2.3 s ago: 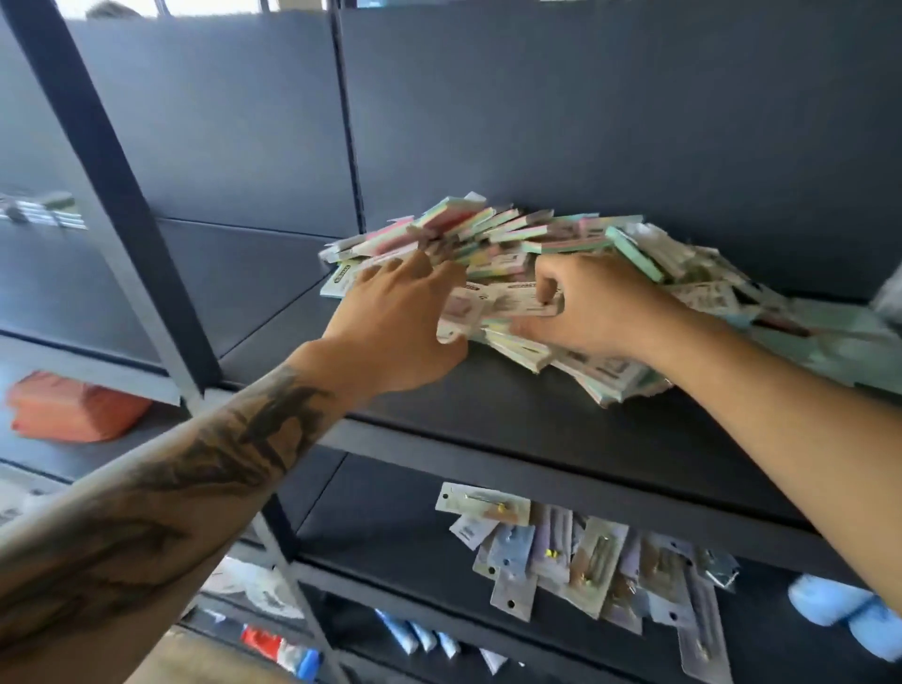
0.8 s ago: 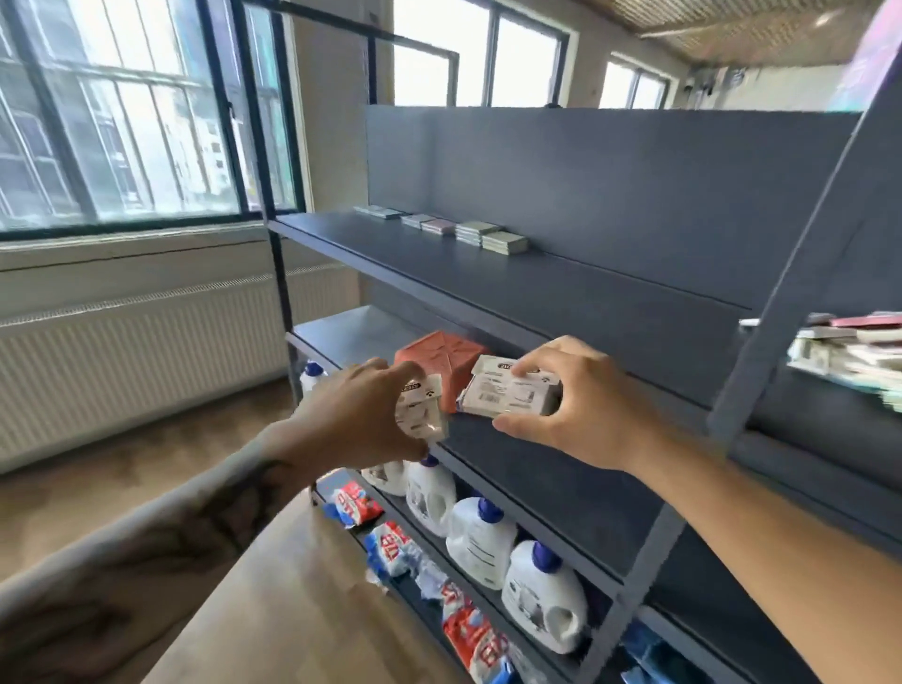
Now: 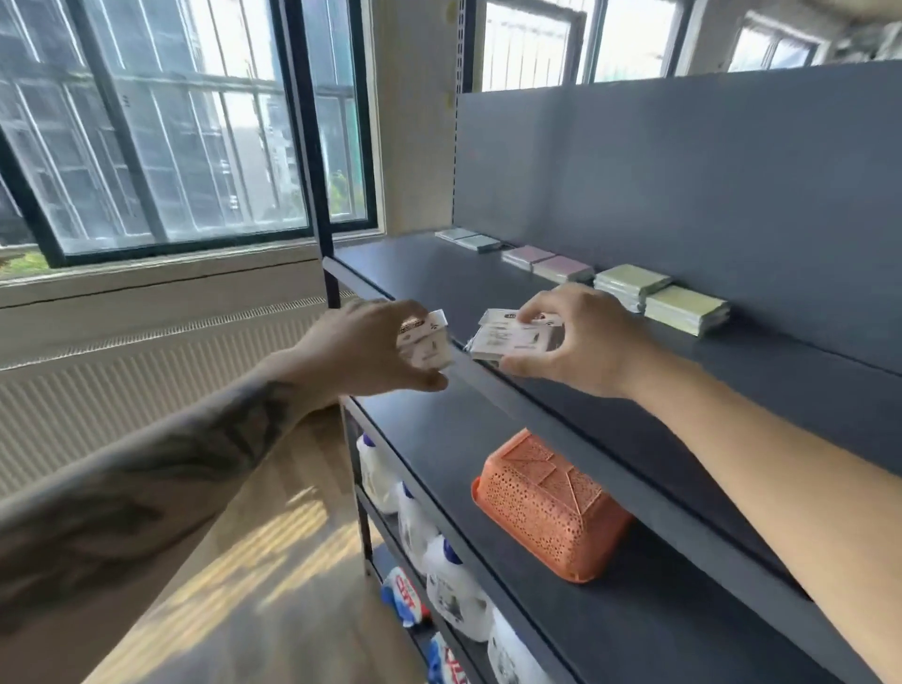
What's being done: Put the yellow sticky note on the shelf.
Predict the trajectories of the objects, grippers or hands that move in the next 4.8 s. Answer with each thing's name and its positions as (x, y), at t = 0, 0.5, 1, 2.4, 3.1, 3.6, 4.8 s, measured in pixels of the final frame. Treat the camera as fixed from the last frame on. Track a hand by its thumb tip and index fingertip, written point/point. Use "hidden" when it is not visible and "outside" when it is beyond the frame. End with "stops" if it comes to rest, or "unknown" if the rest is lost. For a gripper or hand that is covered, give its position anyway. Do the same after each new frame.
yellow sticky note pack: (424, 343) (542, 302) (530, 290) (550, 252) (546, 259) (663, 272) (658, 276)
yellow sticky note pack: (510, 337) (616, 330) (594, 325) stops
left hand: (450, 384)/(431, 313) (548, 335)/(571, 304) (521, 320)/(571, 301) (556, 258)/(565, 270) (555, 261)/(571, 280) (554, 305)/(583, 302) (556, 306)/(582, 305)
right hand: (501, 365)/(516, 324) (608, 354)/(627, 330) (548, 321)/(569, 302) (561, 267)/(580, 262) (546, 296)/(578, 256) (671, 300)/(695, 281) (669, 299)/(680, 282)

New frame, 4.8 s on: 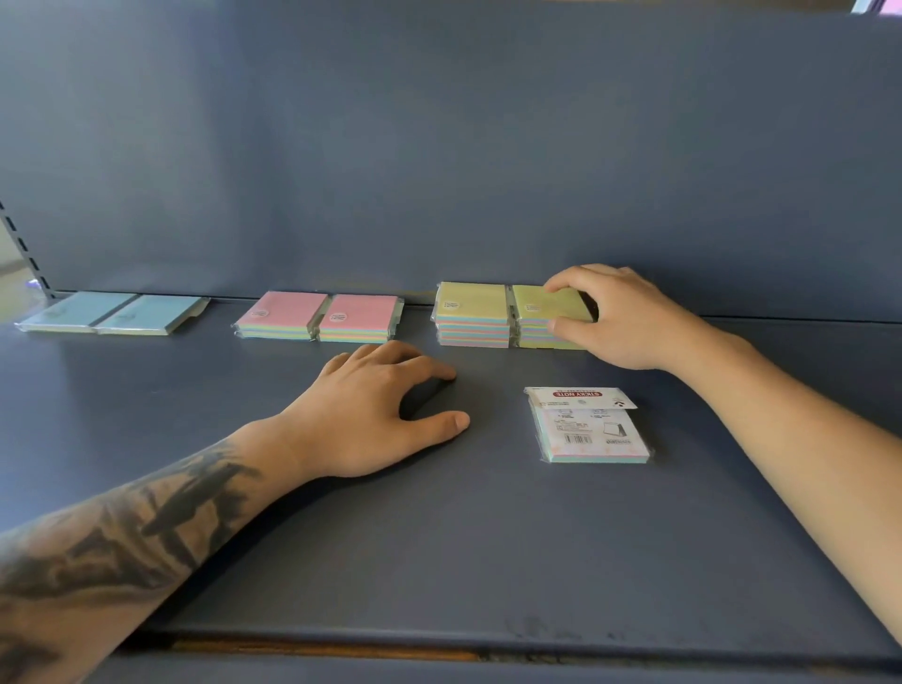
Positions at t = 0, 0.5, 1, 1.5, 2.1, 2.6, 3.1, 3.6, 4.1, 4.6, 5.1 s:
yellow sticky note pack: (588, 426) (594, 427) (554, 372) (542, 363) (537, 362) (561, 315) (555, 296) (549, 296) stops
left hand: (467, 414)/(458, 376) (560, 470)/(561, 397) (517, 325)/(516, 391) (507, 389)/(520, 398) (513, 373)/(494, 369) (544, 358)/(514, 335) (537, 427)/(515, 372) (535, 426)/(514, 375) (537, 429)/(514, 376) (684, 497)/(598, 437) outside
right hand: (554, 323)/(544, 295) (581, 407)/(575, 394) (576, 397)/(564, 380) (565, 342)/(553, 287) (536, 347)/(549, 316) (552, 371)/(552, 291) (567, 324)/(548, 294) (559, 317)/(538, 291) (563, 329)/(543, 287) (751, 429)/(728, 375) outside

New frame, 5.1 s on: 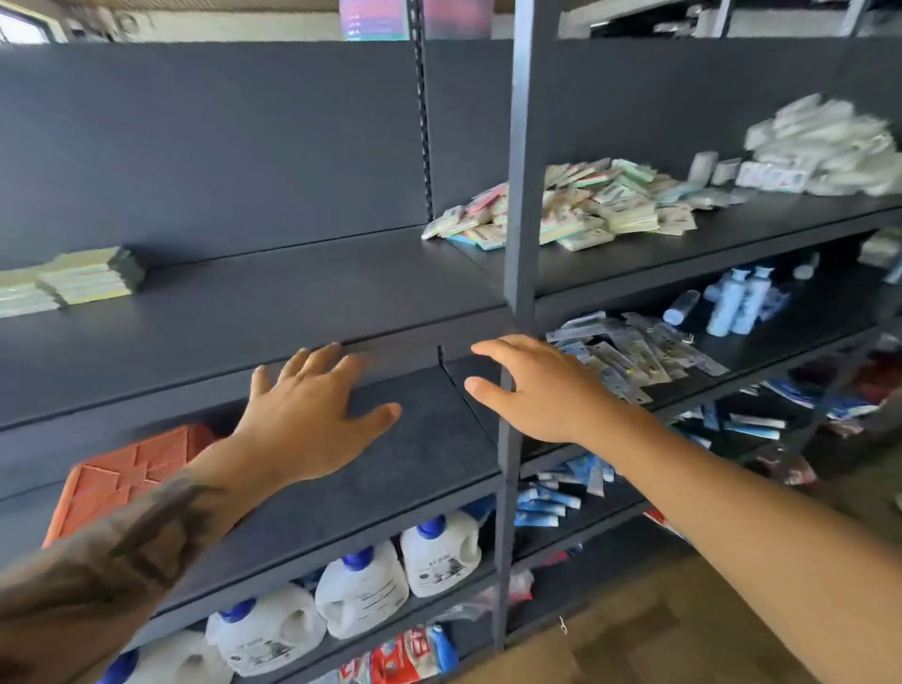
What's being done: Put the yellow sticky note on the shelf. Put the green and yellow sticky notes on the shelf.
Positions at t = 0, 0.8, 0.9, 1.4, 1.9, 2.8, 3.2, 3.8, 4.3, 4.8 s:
green sticky note pack: hidden hidden hidden (564, 237) (564, 237) (569, 253) (574, 281) (273, 497) outside outside
yellow sticky note pack: hidden hidden hidden (626, 211) (645, 209) (651, 216) (670, 225) (467, 411) outside outside
left hand: (403, 401)/(370, 354) (662, 235)/(628, 223) (645, 230)/(612, 216) (615, 219)/(575, 204) (627, 227)/(601, 220) (624, 249)/(628, 231) (627, 297)/(651, 257) (348, 608)/(379, 484) outside outside
right hand: (468, 377)/(473, 340) (680, 220)/(676, 210) (659, 214)/(654, 201) (626, 222)/(622, 209) (649, 220)/(640, 204) (661, 226)/(644, 210) (681, 241)/(665, 216) (505, 456)/(450, 404) outside outside

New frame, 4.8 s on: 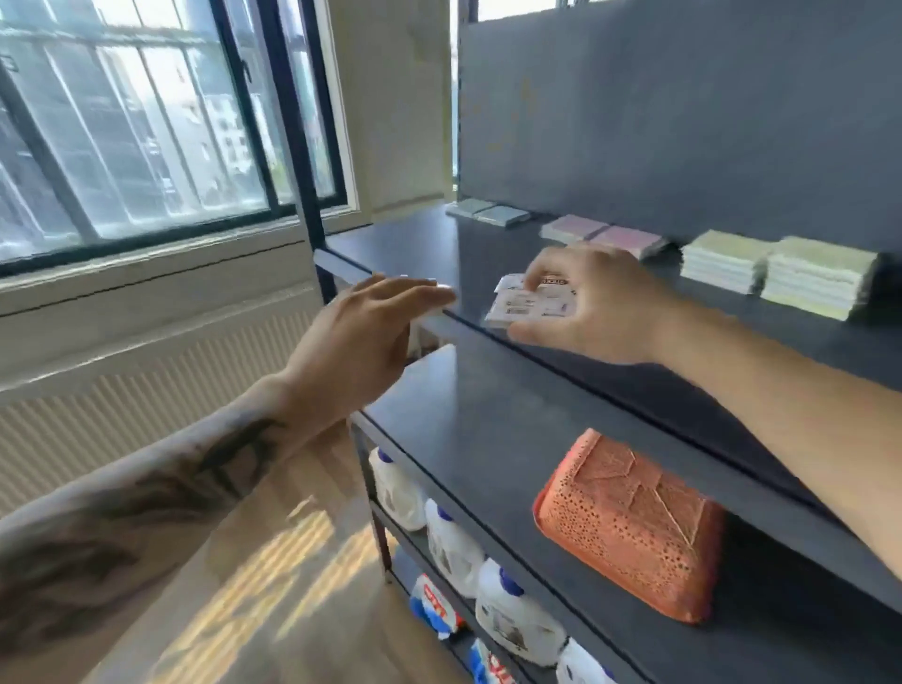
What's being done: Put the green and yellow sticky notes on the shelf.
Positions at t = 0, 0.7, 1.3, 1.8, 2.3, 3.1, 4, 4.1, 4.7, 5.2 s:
green sticky note pack: (420, 327) (593, 281) (604, 262) (614, 240) (609, 256) (756, 292) outside outside outside outside
yellow sticky note pack: (531, 305) (663, 306) (663, 306) (663, 306) (663, 306) (663, 306) (663, 306) (663, 306) (663, 306) (679, 308)
left hand: (392, 321)/(445, 295) (580, 278)/(610, 265) (583, 216)/(572, 259) (589, 215)/(589, 249) (588, 246)/(603, 249) (675, 276)/(691, 267) outside/(900, 353) outside/(899, 352) outside/(887, 344) (733, 315)/(705, 296)
right hand: (508, 329)/(526, 291) (599, 300)/(624, 277) (610, 270)/(615, 264) (636, 225)/(633, 203) (622, 229)/(629, 220) (731, 320)/(760, 281) outside outside outside (862, 354)/(854, 335)

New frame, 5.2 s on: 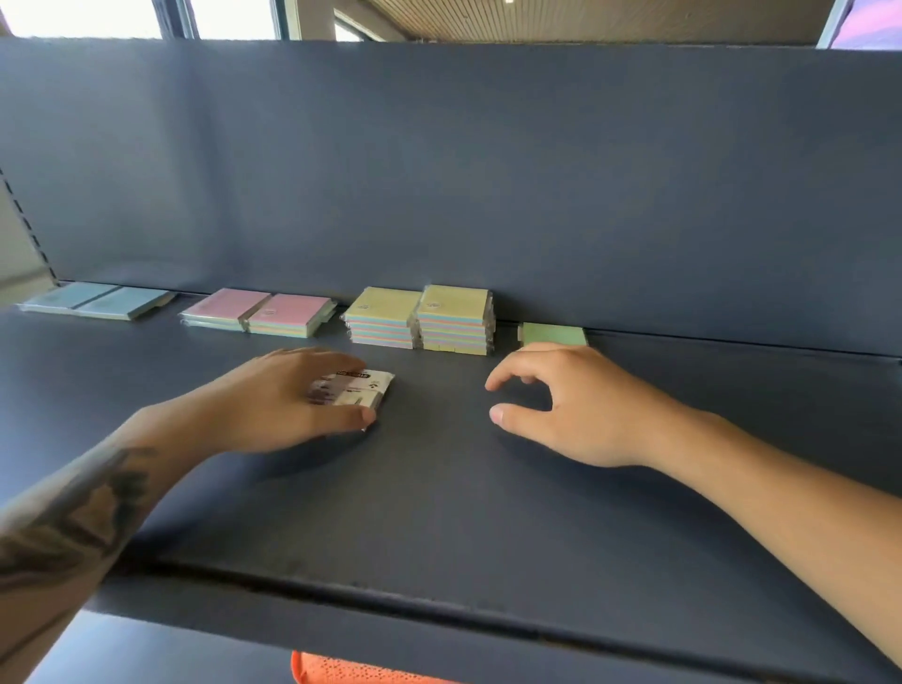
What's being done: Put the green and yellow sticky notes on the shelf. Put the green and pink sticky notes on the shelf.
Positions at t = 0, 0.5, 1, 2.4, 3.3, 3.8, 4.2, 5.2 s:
yellow sticky note pack: (347, 394) (485, 411) (499, 378) (470, 383) (382, 298) stops
left hand: (379, 410)/(370, 370) (516, 435)/(481, 419) (482, 387)/(480, 387) (460, 371)/(459, 346) (299, 396)/(319, 360) (283, 403)/(316, 376) (634, 655)/(597, 521) outside
right hand: (492, 409)/(484, 388) (507, 453)/(509, 402) (531, 349)/(539, 389) (459, 441)/(469, 366) (374, 320)/(387, 293) (388, 359)/(398, 287) (732, 631)/(727, 524) outside

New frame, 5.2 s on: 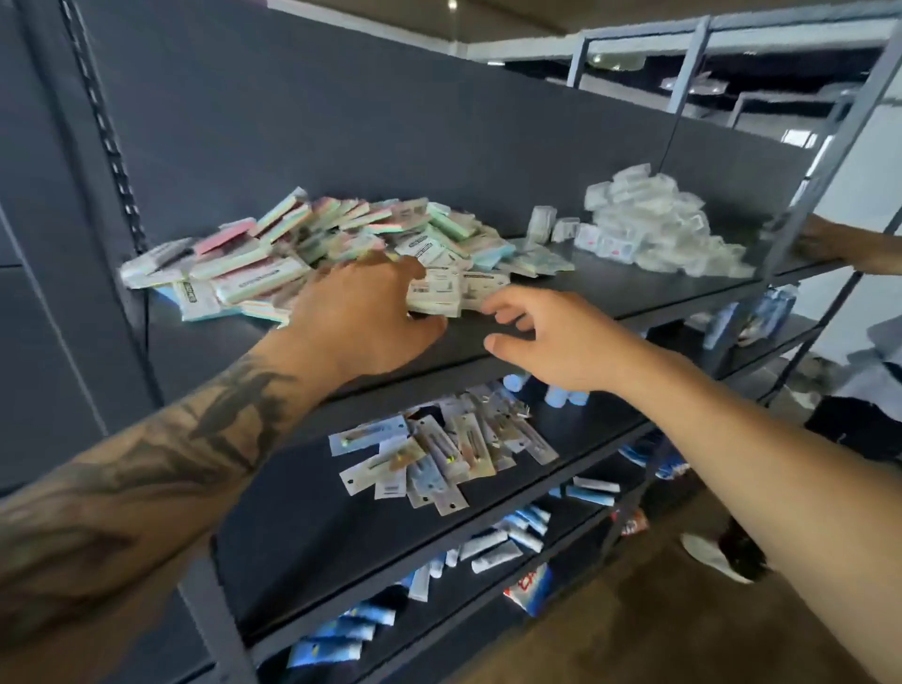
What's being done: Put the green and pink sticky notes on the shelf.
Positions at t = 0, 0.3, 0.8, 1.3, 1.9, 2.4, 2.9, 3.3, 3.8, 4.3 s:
green sticky note pack: (451, 224) (451, 224) (443, 220) (436, 209) outside hidden hidden outside outside outside
pink sticky note pack: hidden hidden hidden (406, 228) outside hidden hidden outside outside outside
left hand: (448, 318)/(426, 268) (428, 251)/(412, 213) (397, 228)/(399, 217) (401, 218)/(395, 197) unknown
right hand: (484, 337)/(479, 307) (473, 264)/(466, 245) (448, 232)/(445, 217) (453, 208)/(453, 204) outside unknown

